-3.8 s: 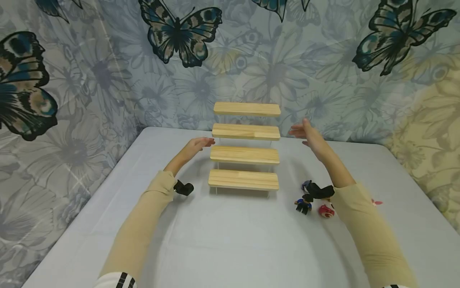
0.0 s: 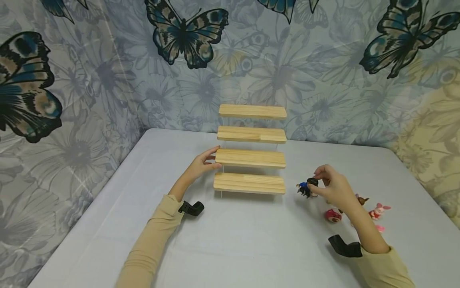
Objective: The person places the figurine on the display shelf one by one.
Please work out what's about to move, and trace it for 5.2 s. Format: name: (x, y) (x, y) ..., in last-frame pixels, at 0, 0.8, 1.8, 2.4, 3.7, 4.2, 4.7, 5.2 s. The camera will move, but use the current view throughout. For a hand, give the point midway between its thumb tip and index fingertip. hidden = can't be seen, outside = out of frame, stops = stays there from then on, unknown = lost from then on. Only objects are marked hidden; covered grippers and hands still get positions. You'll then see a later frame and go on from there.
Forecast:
toy figure with blue shirt and black hair: (307, 188) (306, 169) (295, 145) (285, 133) (252, 112) (240, 107) (232, 103) (229, 102)
right hand: (318, 181) (317, 163) (305, 137) (295, 124) (260, 106) (247, 101) (240, 96) (236, 94)

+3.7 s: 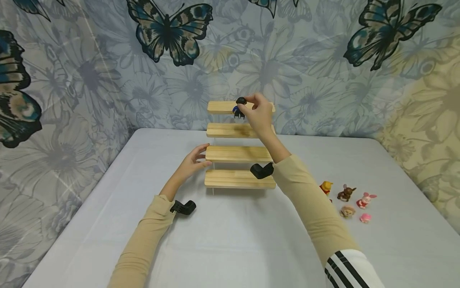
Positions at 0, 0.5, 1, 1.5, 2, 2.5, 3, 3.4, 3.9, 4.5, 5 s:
toy figure with blue shirt and black hair: (239, 108) (227, 104) (219, 100) (217, 99) stops
right hand: (247, 101) (234, 97) (227, 93) (223, 91) (222, 90) (220, 91) (221, 89) (222, 92) (231, 100) (241, 105) (245, 107)

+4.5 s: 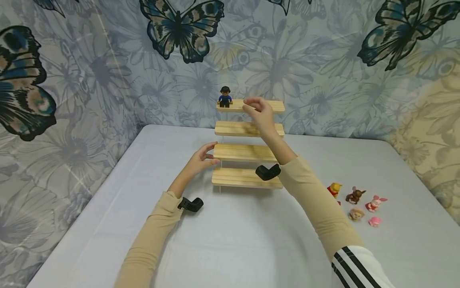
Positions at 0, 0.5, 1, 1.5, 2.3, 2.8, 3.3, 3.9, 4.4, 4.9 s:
right hand: (251, 103) (255, 106) (268, 112) (282, 121) (309, 135) (326, 157) (331, 175) (336, 198) (339, 209) (342, 210)

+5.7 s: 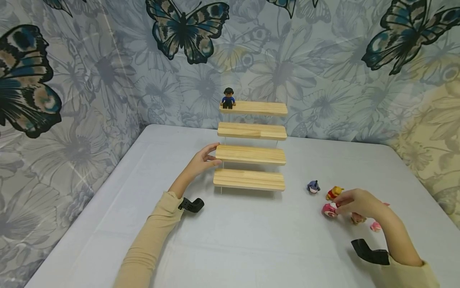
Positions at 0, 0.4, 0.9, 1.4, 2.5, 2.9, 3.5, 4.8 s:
pink bear head figurine: (331, 210) (322, 208) (312, 192) (308, 174) (292, 136) (279, 126) (265, 110) (250, 100)
right hand: (341, 211) (332, 207) (323, 191) (318, 172) (304, 133) (291, 122) (277, 106) (259, 94)

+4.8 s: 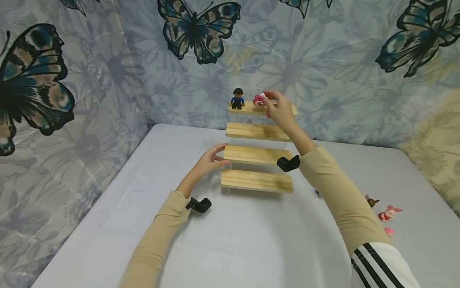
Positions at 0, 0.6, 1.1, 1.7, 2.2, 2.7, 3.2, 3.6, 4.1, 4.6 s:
right hand: (269, 95) (266, 95) (265, 96) (265, 96) (269, 97) (281, 105) (307, 122) (332, 142) (338, 153) (346, 160)

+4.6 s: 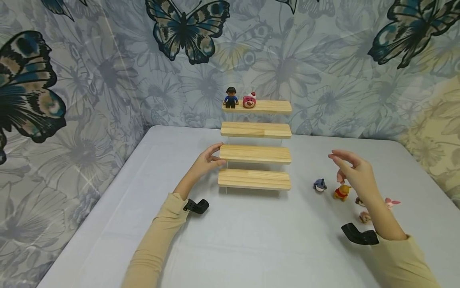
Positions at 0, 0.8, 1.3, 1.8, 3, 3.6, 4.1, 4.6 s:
small round tan figurine: (365, 217) (365, 217) (365, 217) (365, 217) (367, 217) (366, 216) (367, 215) (368, 202)
right hand: (340, 155) (352, 167) (355, 179) (359, 192) (371, 213) (372, 216) (374, 214) (373, 201)

